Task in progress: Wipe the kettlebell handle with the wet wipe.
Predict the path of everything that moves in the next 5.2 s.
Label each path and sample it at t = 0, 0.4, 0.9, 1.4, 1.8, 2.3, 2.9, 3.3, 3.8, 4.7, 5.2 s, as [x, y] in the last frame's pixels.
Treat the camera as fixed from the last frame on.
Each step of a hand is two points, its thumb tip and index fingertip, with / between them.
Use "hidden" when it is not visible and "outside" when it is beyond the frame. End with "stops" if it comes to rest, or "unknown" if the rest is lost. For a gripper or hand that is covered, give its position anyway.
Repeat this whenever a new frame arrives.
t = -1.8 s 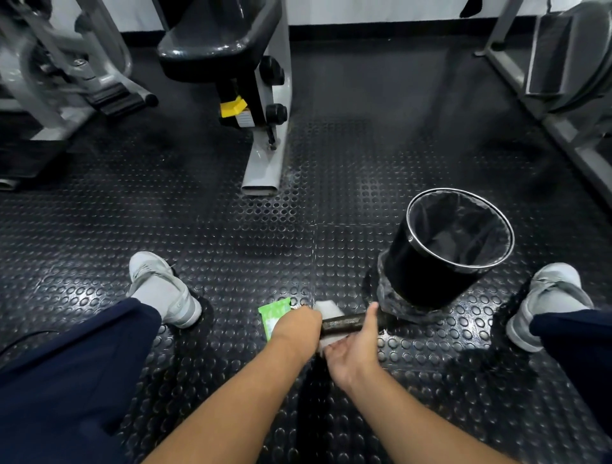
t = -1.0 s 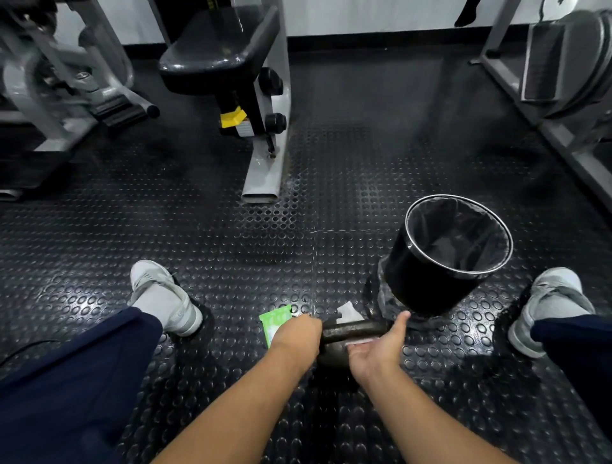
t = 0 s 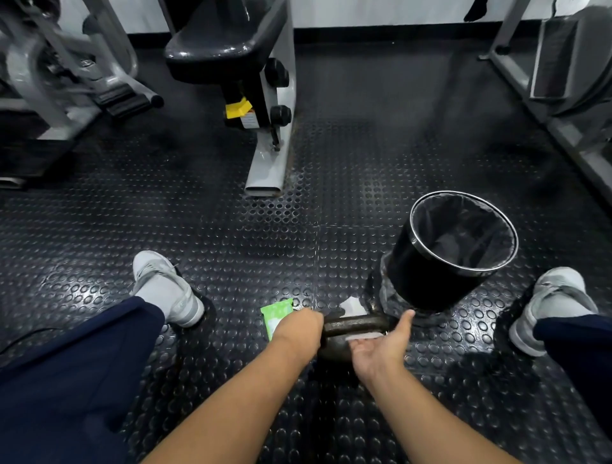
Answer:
white wet wipe: [354, 310] [355, 310] [356, 309] [357, 310] [352, 311] [354, 310] [343, 313] [349, 315] [348, 340] [260, 257] [310, 309]
black kettlebell: [344, 336] [344, 336] [346, 335] [345, 336] [344, 336] [345, 336] [343, 332] [343, 335] [321, 348] [333, 348] [337, 339]
left hand: [307, 333]/[309, 331] [307, 334]/[309, 333] [307, 336]/[308, 336] [307, 334]/[309, 332] [304, 334]/[311, 333] [303, 330]/[310, 330] [304, 332]/[310, 333] [303, 333]/[309, 332] [313, 347]/[310, 327] [263, 263]/[266, 282] [317, 299]/[328, 322]
right hand: [406, 306]/[365, 307] [409, 303]/[366, 301] [413, 306]/[372, 310] [411, 307]/[375, 314] [406, 308]/[363, 314] [409, 306]/[369, 317] [385, 303]/[353, 309] [392, 304]/[363, 311] [357, 332]/[347, 327] [324, 328]/[333, 303] [335, 330]/[346, 325]

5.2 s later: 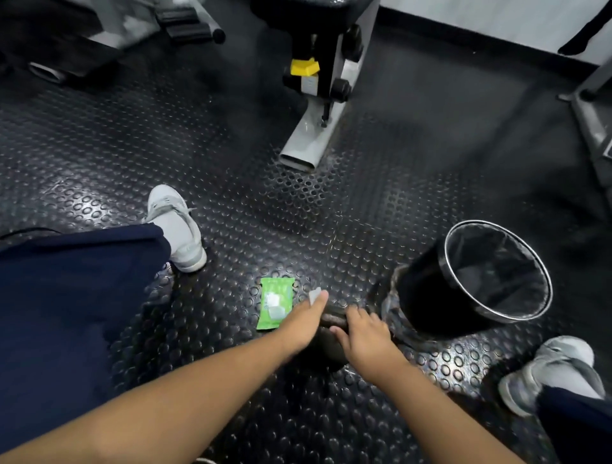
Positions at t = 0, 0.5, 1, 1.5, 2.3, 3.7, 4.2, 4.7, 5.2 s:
white wet wipe: [315, 296] [300, 330] [297, 333] [298, 333] [302, 334] [303, 331] [309, 334] [303, 324] [308, 308]
left hand: [327, 289]/[328, 314] [340, 273]/[330, 287] [332, 276]/[322, 310] [334, 270]/[328, 301] [329, 270]/[341, 322] [327, 269]/[333, 326] [323, 276]/[337, 321] [347, 273]/[335, 312] [332, 257]/[327, 309]

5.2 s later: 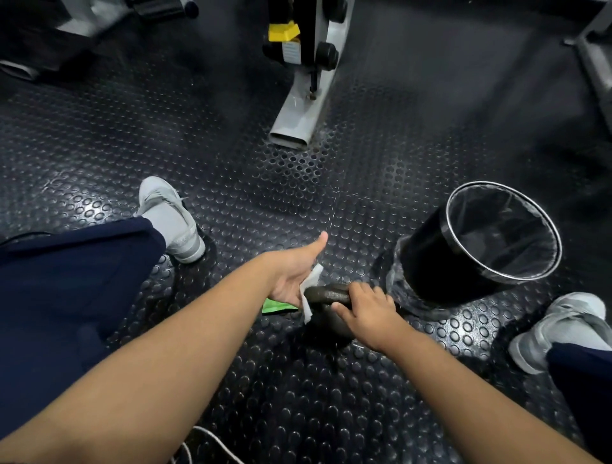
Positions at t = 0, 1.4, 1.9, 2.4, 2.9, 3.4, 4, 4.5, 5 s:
white wet wipe: [309, 288] [303, 302] [301, 295] [306, 305] [308, 318] [302, 302] [306, 305] [306, 302] [302, 291]
left hand: [328, 233]/[329, 287] [326, 241]/[331, 293] [334, 247]/[331, 300] [325, 248]/[325, 299] [339, 253]/[338, 297] [337, 250]/[328, 296] [340, 253]/[338, 300] [331, 247]/[332, 294] [363, 263]/[336, 290]

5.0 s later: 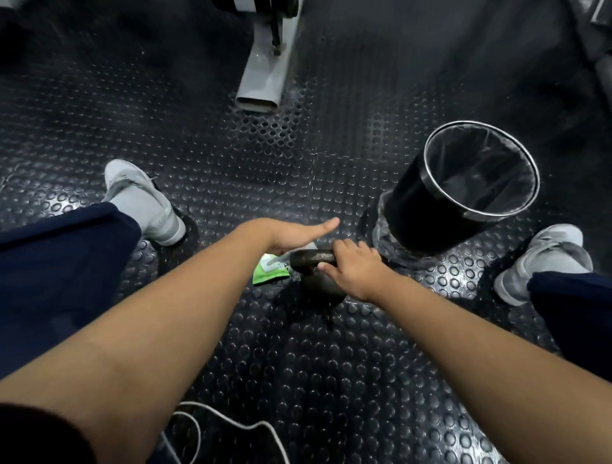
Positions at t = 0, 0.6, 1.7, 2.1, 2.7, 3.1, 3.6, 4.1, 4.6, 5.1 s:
white wet wipe: [286, 255] [285, 257] [287, 252] [289, 270] [286, 268] [288, 253] [313, 273] [310, 260] [312, 268] [310, 275]
left hand: [343, 219]/[321, 251] [344, 222]/[319, 253] [337, 206]/[318, 246] [346, 224]/[325, 254] [347, 226]/[327, 260] [293, 195]/[304, 256] [277, 217]/[312, 243] [279, 204]/[320, 239] [275, 207]/[321, 239] [276, 206]/[325, 245]

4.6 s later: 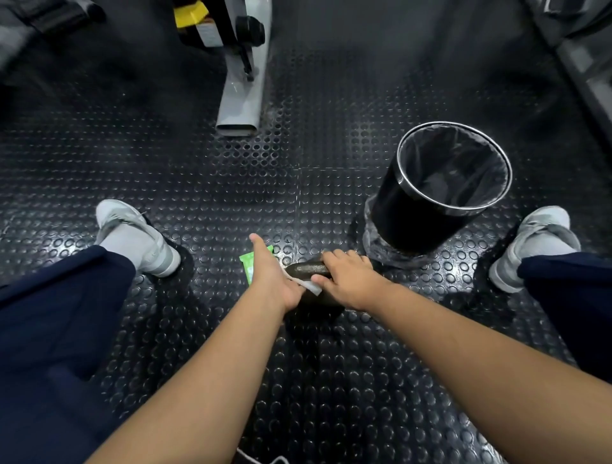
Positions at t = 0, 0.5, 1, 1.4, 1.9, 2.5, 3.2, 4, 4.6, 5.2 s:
white wet wipe: [303, 282] [302, 290] [304, 292] [293, 274] [295, 277] [295, 283] [291, 285] [300, 285] [301, 285] [294, 282]
left hand: [260, 228]/[309, 253] [260, 227]/[314, 258] [263, 236]/[315, 267] [254, 215]/[307, 262] [263, 213]/[310, 265] [270, 222]/[305, 271] [268, 222]/[305, 269] [271, 232]/[313, 253] [270, 230]/[316, 258] [267, 226]/[312, 258]

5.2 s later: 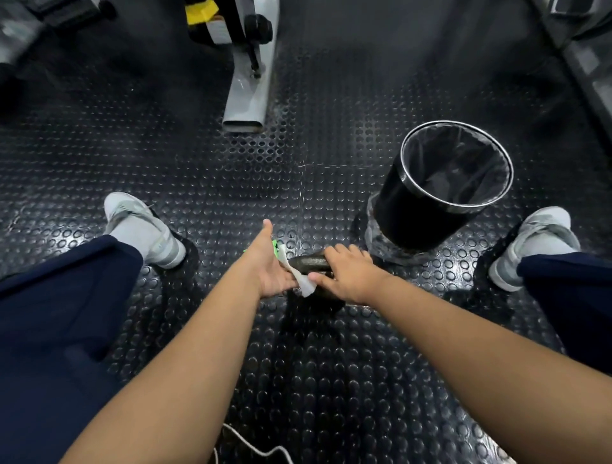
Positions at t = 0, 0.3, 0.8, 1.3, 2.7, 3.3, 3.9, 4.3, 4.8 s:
white wet wipe: [297, 275] [304, 282] [301, 282] [299, 277] [320, 284] [299, 287] [303, 280] [301, 286] [299, 283]
black kettlebell: [318, 271] [316, 271] [316, 272] [316, 270] [334, 270] [328, 274] [331, 271] stops
left hand: [272, 219]/[315, 251] [276, 231]/[320, 258] [275, 230]/[317, 257] [278, 242]/[310, 258] [301, 268]/[313, 251] [302, 264]/[307, 251] [292, 258]/[298, 259] stops
right hand: [311, 274]/[327, 266] [312, 273]/[327, 263] [310, 274]/[326, 264] [309, 273]/[326, 264] [338, 275]/[332, 278] [291, 299]/[291, 289] [297, 292]/[295, 287] [296, 293]/[292, 294] [299, 284]/[294, 271]

